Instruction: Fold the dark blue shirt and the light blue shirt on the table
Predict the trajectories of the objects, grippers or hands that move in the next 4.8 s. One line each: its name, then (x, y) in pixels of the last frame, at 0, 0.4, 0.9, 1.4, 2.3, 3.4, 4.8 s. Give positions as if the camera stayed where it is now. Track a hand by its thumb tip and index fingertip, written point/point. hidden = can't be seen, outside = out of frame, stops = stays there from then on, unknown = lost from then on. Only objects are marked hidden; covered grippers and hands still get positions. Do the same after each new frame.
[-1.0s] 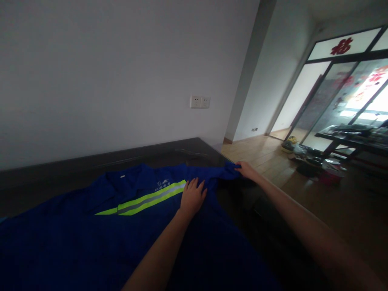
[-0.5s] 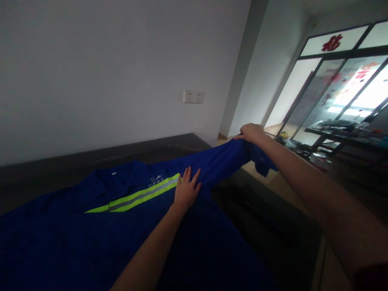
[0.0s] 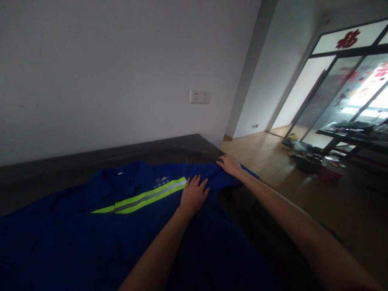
dark blue shirt with reflective stripe: (136, 238) (138, 238) (140, 238) (137, 239) (139, 239) outside outside
left hand: (209, 189)/(207, 179) (220, 198)/(221, 193) (223, 206)/(227, 197) (222, 207)/(229, 200) (212, 193)/(210, 184) (176, 164)/(185, 163) (117, 228)/(151, 208)
right hand: (218, 163)/(218, 160) (206, 166)/(204, 164) (197, 157)/(195, 158) (221, 161)/(219, 161) (244, 159)/(237, 163) (218, 148)/(211, 136) (182, 238)/(162, 228)

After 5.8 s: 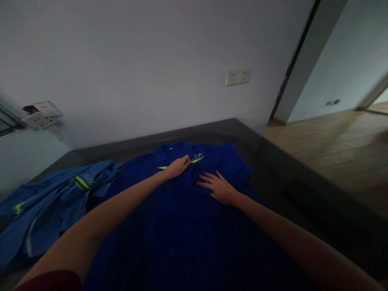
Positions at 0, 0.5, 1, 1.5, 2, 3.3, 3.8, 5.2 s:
dark blue shirt with reflective stripe: (175, 218) (175, 219) (173, 220) (175, 226) (178, 218) (179, 203) stops
left hand: (192, 162)/(190, 165) (187, 174)/(190, 169) (160, 156)/(160, 154) (121, 173)/(125, 169) (128, 186)/(140, 186) (227, 152)/(231, 148) (239, 181)/(240, 174) (237, 175)/(240, 174)
right hand: (210, 194)/(197, 184) (210, 193)/(197, 183) (219, 179)/(211, 167) (243, 171)/(239, 163) (240, 174)/(239, 169) (250, 177)/(242, 169) (248, 178)/(245, 176) (248, 195)/(242, 188)

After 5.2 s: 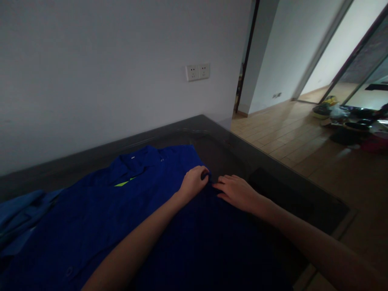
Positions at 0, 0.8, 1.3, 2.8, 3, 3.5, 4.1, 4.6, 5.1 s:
dark blue shirt with reflective stripe: (138, 230) (138, 231) (140, 233) (148, 239) (146, 238) (147, 242) (147, 241) (142, 228) (142, 228)
left hand: (207, 176)/(209, 174) (208, 179)/(210, 173) (206, 175)/(207, 173) (78, 216)/(79, 217) (65, 224)/(73, 226) (52, 232)/(56, 229) (69, 221)/(65, 206) (217, 192)/(212, 175) (225, 192)/(220, 176)
right hand: (219, 195)/(213, 189) (213, 193)/(216, 187) (211, 183)/(217, 177) (211, 173)/(210, 171) (211, 173)/(209, 170) (213, 174)/(209, 168) (209, 171)/(203, 169) (200, 153)/(197, 154) (180, 157)/(182, 148)

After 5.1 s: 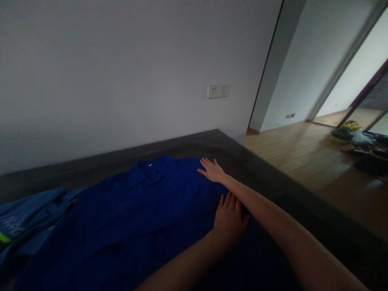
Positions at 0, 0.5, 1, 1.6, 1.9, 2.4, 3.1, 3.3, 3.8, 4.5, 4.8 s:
dark blue shirt with reflective stripe: (152, 238) (149, 242) (149, 240) (142, 240) (137, 254) stops
left hand: (250, 215)/(242, 195) (245, 211)/(242, 194) (239, 211)/(230, 191) (240, 210)/(231, 190) (243, 215)/(230, 194) (246, 216)/(231, 195) (245, 218)/(227, 193) (247, 218)/(229, 195) (245, 219)/(228, 195) (142, 222)/(148, 208) (88, 248)/(94, 227)
right hand: (198, 170)/(199, 161) (207, 156)/(206, 157) (207, 162)/(210, 162) (210, 152)/(209, 152) (197, 169)/(202, 162) (195, 170)/(202, 160) (198, 164)/(201, 159) (196, 169)/(201, 161) (195, 168)/(201, 161) (220, 159)/(215, 157) (207, 200)/(207, 185)

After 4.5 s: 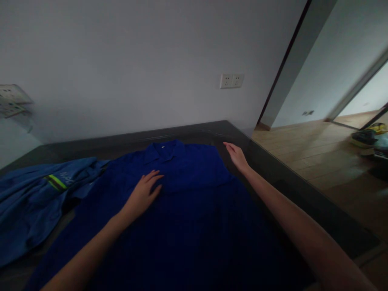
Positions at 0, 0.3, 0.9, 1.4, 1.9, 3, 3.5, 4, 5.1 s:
dark blue shirt with reflective stripe: (167, 220) (167, 220) (167, 220) (167, 220) (163, 236) (157, 240) (166, 245) (175, 237) (219, 231)
left hand: (159, 186)/(162, 177) (119, 200)/(121, 187) (115, 198)/(118, 190) (16, 258)/(24, 253) outside outside outside outside outside
right hand: (226, 145)/(221, 144) (211, 178)/(211, 167) (212, 178)/(211, 168) (210, 178)/(207, 176) (120, 188)/(113, 183) (104, 192)/(103, 182) (105, 186)/(111, 180) (143, 166)/(137, 153) (221, 166)/(219, 156)

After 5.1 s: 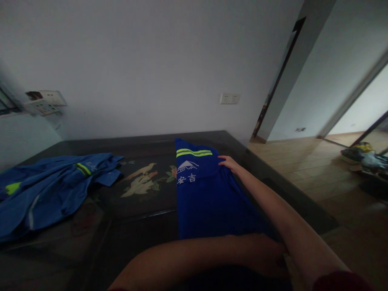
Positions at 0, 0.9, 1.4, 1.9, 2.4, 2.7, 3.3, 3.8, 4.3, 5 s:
dark blue shirt with reflective stripe: (215, 214) (210, 211) (197, 202) (199, 202) (198, 211) (200, 209) (201, 210) stops
left hand: (289, 286)/(294, 269) (179, 159)/(173, 154) (162, 153)/(159, 149) (178, 169)/(181, 163) (181, 193)/(185, 187) (178, 257)/(181, 252) outside/(173, 272) outside/(176, 274) outside/(179, 272) outside
right hand: (219, 164)/(217, 157) (221, 167)/(218, 160) (204, 156)/(202, 152) (217, 165)/(214, 164) (228, 195)/(223, 189) (254, 233)/(246, 221) (260, 248)/(248, 246) (260, 244)/(250, 239) (270, 248)/(267, 246) (268, 260)/(259, 256)

